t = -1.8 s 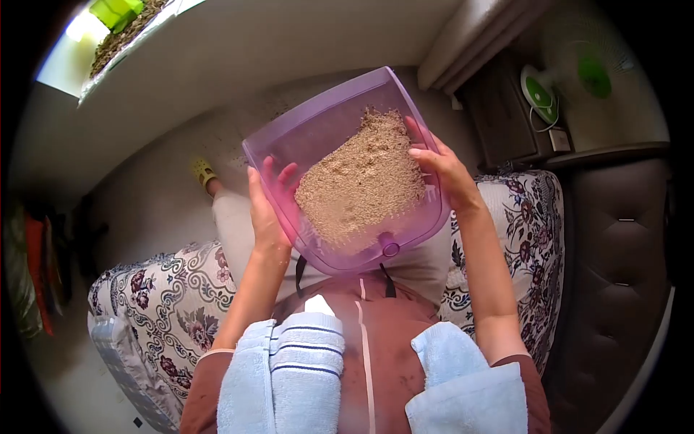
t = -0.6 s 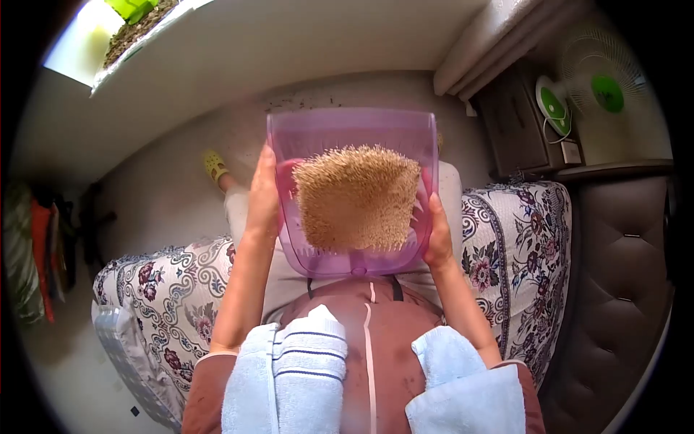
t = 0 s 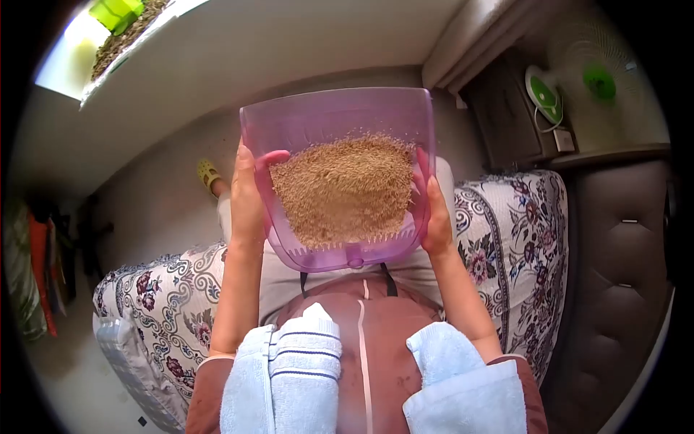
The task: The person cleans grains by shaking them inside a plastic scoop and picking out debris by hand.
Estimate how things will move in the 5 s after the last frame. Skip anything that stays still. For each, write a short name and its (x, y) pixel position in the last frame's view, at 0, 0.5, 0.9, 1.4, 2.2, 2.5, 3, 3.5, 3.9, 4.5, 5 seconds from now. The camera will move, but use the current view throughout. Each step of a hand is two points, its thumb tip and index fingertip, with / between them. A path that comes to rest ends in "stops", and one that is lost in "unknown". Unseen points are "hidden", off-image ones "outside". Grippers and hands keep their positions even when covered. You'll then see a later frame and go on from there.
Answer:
purple plastic scoop with grains: (342, 178) (338, 180) (332, 160) (326, 171) (330, 181) (331, 173) (339, 173) (336, 183) (341, 194) (341, 191) (335, 195)
left hand: (242, 148)/(254, 125) (235, 156)/(245, 133) (194, 175)/(209, 141) (201, 172)/(214, 147) (225, 165)/(232, 139) (200, 158)/(213, 124) (214, 165)/(230, 134) (228, 165)/(240, 142) (248, 160)/(258, 141) (243, 164)/(251, 146) (239, 168)/(248, 146)
right hand: (431, 180)/(413, 157) (430, 175)/(408, 154) (448, 163)/(427, 119) (434, 155)/(412, 126) (424, 179)/(410, 154) (453, 176)/(435, 142) (452, 177)/(437, 139) (432, 166)/(420, 136) (426, 180)/(408, 164) (425, 165)/(409, 151) (427, 175)/(411, 156)

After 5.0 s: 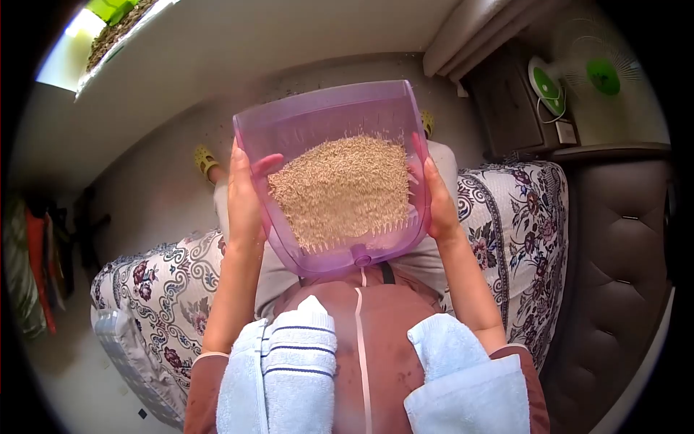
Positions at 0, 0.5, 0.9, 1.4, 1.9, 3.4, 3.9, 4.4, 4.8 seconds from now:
purple plastic scoop with grains: (335, 178) (338, 173) (327, 145) (332, 153) (341, 164) (325, 175) (317, 153) (329, 146) (341, 186)
left hand: (235, 151)/(245, 128) (241, 144)/(252, 122) (191, 169)/(200, 134) (210, 168)/(220, 139) (225, 163)/(233, 139) (218, 159)/(226, 133) (188, 173)/(199, 141) (192, 170)/(202, 139) (246, 160)/(251, 144)
right hand: (430, 159)/(413, 140) (432, 161)/(414, 144) (446, 125)/(420, 95) (435, 124)/(416, 93) (432, 139)/(414, 116) (426, 163)/(409, 140) (429, 140)/(410, 108) (448, 145)/(425, 103) (424, 158)/(407, 144)

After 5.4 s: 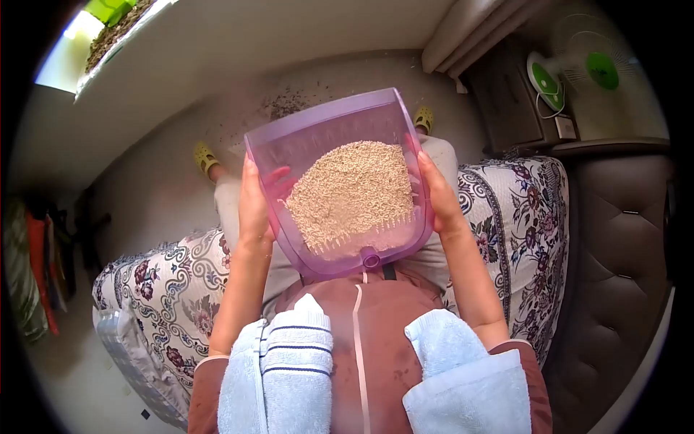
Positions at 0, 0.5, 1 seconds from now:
purple plastic scoop with grains: (340, 184) (331, 169) (337, 169)
left hand: (248, 160)/(254, 147) (234, 157)/(240, 137) (248, 138)/(252, 123)

